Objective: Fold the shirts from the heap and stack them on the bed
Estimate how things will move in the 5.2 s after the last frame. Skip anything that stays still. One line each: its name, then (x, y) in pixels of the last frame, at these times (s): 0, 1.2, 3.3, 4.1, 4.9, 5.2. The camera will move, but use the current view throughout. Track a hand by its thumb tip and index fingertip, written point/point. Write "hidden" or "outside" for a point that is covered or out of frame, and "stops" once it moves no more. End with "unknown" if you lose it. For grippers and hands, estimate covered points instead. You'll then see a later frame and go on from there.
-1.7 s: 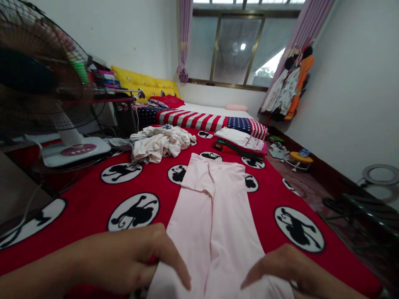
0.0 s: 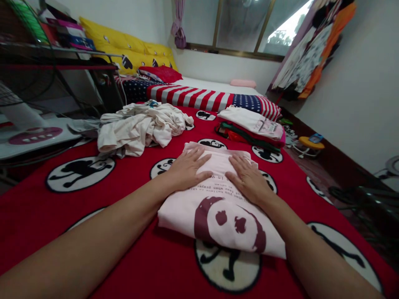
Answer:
pink panda-print T-shirt: (219, 198) (214, 198) hidden (258, 120) stops
left hand: (214, 174)/(214, 156) (172, 198)/(171, 193) (172, 168)/(178, 170) (154, 155)/(163, 148) (142, 112)/(147, 102) (149, 120)/(147, 113)
right hand: (228, 172)/(229, 158) (215, 249)/(206, 214) unknown

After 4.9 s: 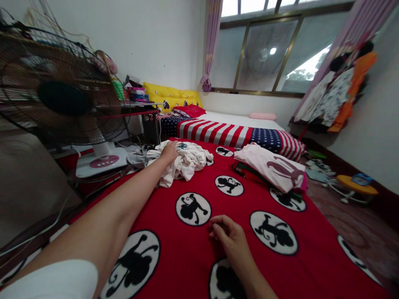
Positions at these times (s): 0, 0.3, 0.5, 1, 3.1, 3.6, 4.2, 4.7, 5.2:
white T-shirt with blue print: (185, 154) (186, 155) (185, 156) (187, 128) (213, 206) (217, 233) (214, 222) (215, 219) (253, 224)
left hand: (175, 150)/(179, 142) (178, 156)/(178, 150) (177, 157)/(177, 155) (178, 93)/(177, 97) (191, 204)/(189, 182) (188, 203)/(194, 193) (150, 176)/(151, 168) (227, 274)/(239, 238) (204, 220)/(200, 193)
right hand: (213, 223)/(210, 223) (212, 222)/(209, 223) (212, 222)/(209, 223) (213, 222)/(210, 222) (229, 226)/(237, 198) unknown

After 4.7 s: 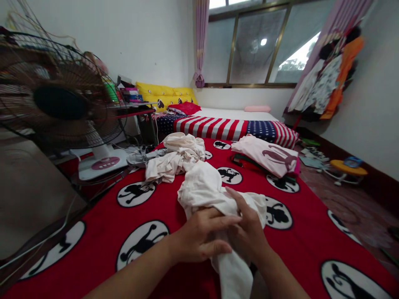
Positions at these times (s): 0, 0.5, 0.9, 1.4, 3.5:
white T-shirt with blue print: (217, 203) (252, 207) (241, 209) (230, 197) (227, 211)
left hand: (230, 244)/(239, 216) (207, 207)/(202, 184) (230, 213)/(227, 209) (159, 172)/(164, 169) (193, 197)/(195, 187)
right hand: (227, 216)/(226, 192) (298, 190)/(313, 187) (245, 197)/(249, 193) (314, 194)/(320, 195) (254, 229)/(248, 196)

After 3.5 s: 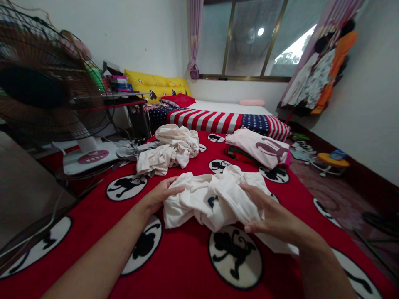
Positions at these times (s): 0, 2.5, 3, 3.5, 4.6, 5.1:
white T-shirt with blue print: (219, 201) (253, 225) (268, 140) (248, 199) (224, 230) (219, 240)
left hand: (186, 188)/(189, 179) (215, 244)/(216, 241) (61, 24)/(67, 13) (167, 106)/(175, 98) (157, 231)/(155, 231) (102, 237)/(102, 239)
right hand: (246, 217)/(240, 186) (315, 171)/(313, 167) unknown

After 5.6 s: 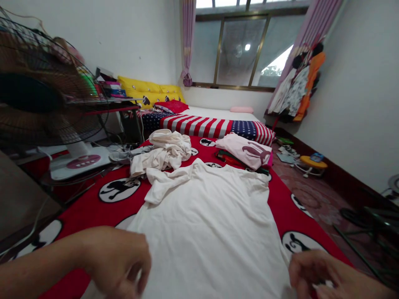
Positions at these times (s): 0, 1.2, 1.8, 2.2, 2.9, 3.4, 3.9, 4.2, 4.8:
white T-shirt with blue print: (209, 228) (202, 223) (217, 226) (213, 224) (204, 223) (208, 222) (216, 221) (217, 223) (213, 227)
right hand: (303, 267)/(290, 262) (222, 209)/(221, 202) (284, 195)/(287, 195) (243, 187)/(244, 179) (223, 195)/(223, 187) (224, 195)/(223, 188) (230, 180)/(230, 171) (232, 184)/(234, 173) (241, 203)/(241, 189)

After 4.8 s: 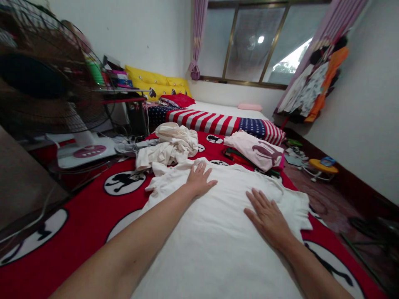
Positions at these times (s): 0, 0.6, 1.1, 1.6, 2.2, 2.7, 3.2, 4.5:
white T-shirt with blue print: (218, 228) (214, 225) (209, 224) (205, 239) (214, 243) (237, 249) (236, 229) (235, 202)
left hand: (216, 184)/(211, 171) (166, 173)/(165, 170) (155, 150)/(151, 150) (184, 187)/(185, 169) (96, 296)/(89, 296) outside (216, 203)/(216, 188) (216, 205)/(210, 187)
right hand: (249, 206)/(250, 191) (249, 207)/(250, 193) (249, 207)/(249, 194) (213, 196)/(217, 185) (193, 177)/(197, 178) (219, 154)/(222, 151) (231, 182)/(239, 175) (205, 157)/(206, 157)

